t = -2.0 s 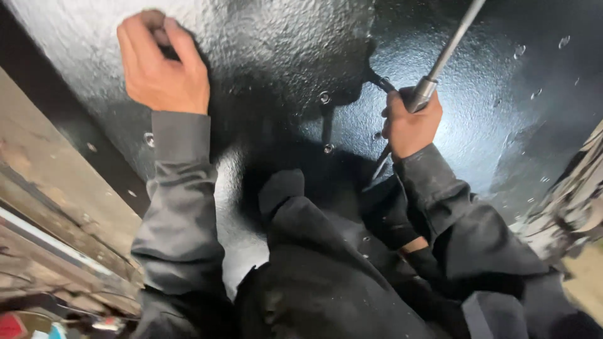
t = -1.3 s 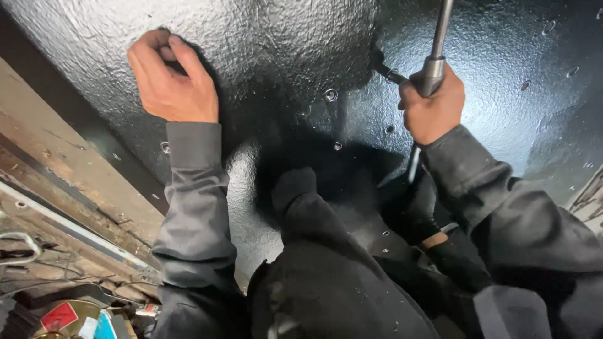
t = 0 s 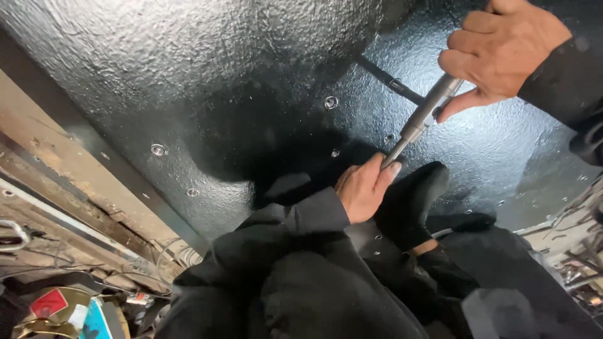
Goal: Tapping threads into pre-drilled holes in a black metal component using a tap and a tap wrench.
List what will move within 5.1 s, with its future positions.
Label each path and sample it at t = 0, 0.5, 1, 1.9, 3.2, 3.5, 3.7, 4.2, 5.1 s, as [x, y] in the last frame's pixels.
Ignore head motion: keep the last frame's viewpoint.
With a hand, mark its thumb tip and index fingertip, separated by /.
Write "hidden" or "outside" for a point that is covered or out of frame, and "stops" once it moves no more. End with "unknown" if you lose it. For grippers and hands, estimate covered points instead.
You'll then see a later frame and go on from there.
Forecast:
steel tap wrench with tap: [430, 107] [433, 104] [451, 94] [428, 95] [435, 74] [409, 95] [405, 117] [441, 118] [436, 98]
left hand: [395, 168]/[382, 175] [374, 136]/[353, 140] [441, 18]/[418, 9] [163, 58]/[150, 45] unknown
right hand: [444, 115]/[467, 64] [430, 124]/[474, 90] [438, 110]/[456, 107] [408, 88]/[412, 86] [476, 131]/[473, 138] [439, 158]/[436, 161] [408, 169]/[415, 173] [418, 166]/[412, 165] [420, 97]/[425, 88]

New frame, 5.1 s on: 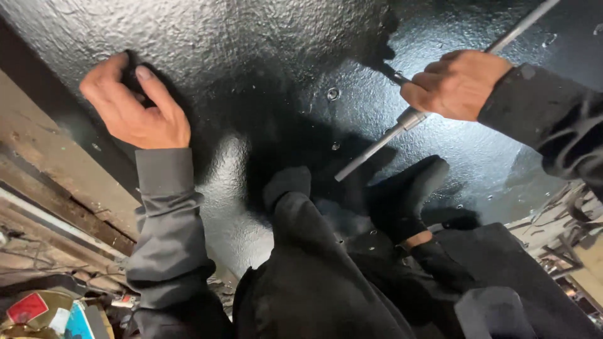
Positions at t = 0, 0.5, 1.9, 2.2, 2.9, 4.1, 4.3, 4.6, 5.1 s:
steel tap wrench with tap: [432, 101] [433, 97] [429, 101] [426, 107] [423, 98] [424, 104] [424, 105] [433, 116] [428, 111]
left hand: [140, 76]/[125, 56] [146, 76]/[130, 57] [141, 79]/[128, 63] [139, 86]/[125, 71] [147, 69]/[131, 58] [153, 78]/[135, 66] [152, 78]/[133, 62] [150, 80]/[129, 69] [153, 85]/[133, 73]
right hand: [416, 100]/[421, 90] [406, 89]/[417, 85] [434, 100]/[455, 80] [447, 55]/[452, 1] [381, 192]/[379, 166] unknown

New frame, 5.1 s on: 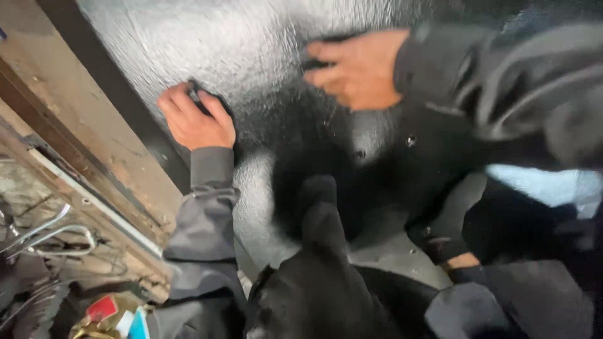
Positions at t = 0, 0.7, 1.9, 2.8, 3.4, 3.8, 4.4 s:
steel tap wrench with tap: [440, 98] [441, 99] [436, 102] [446, 95] [435, 111] [437, 109] hidden
left hand: [202, 92]/[188, 83] [201, 89]/[186, 80] [199, 91]/[184, 82] [296, 128]/[287, 126] [411, 171]/[399, 182] [384, 113]/[359, 126] [561, 70]/[571, 68]
right hand: [368, 80]/[336, 83] [392, 171]/[408, 165] [364, 89]/[366, 74] [458, 21]/[456, 11] [430, 45]/[466, 40] [463, 70]/[497, 90] [372, 177]/[367, 170]

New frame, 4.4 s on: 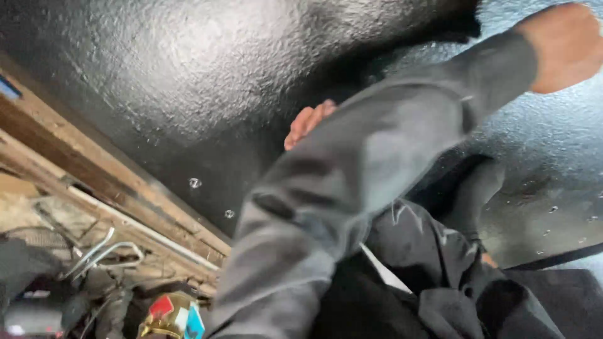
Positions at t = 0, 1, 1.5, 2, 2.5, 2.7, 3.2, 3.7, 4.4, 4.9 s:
steel tap wrench with tap: hidden [398, 136] [395, 132] [399, 127] [400, 121] [404, 114] [402, 123] [405, 117] [411, 109] [415, 96]
left hand: [545, 59]/[557, 55] [485, 53]/[480, 30] [451, 25]/[397, 22] [299, 234]/[298, 214] [254, 199]/[254, 187] [237, 191]/[239, 183] [336, 126]/[341, 101] [335, 181]/[327, 159] [276, 255]/[291, 246] [141, 171]/[142, 158]
right hand: [361, 190]/[357, 182] [358, 182]/[357, 196] [382, 183]/[405, 194] [211, 172]/[226, 158] [367, 137]/[401, 108] [386, 139]/[413, 101] [375, 147]/[400, 110] [482, 23]/outside [434, 130]/[438, 115] [483, 205]/[474, 182]

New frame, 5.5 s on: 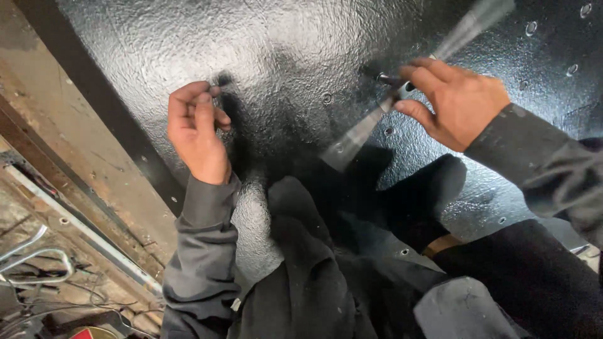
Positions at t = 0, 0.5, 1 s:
steel tap wrench with tap: [408, 87] [407, 82] [420, 102]
left hand: [206, 98]/[204, 89] [224, 102]/[224, 94] [275, 113]/[276, 106]
right hand: [397, 109]/[407, 75] [396, 105]/[403, 53] [409, 115]/[410, 107]

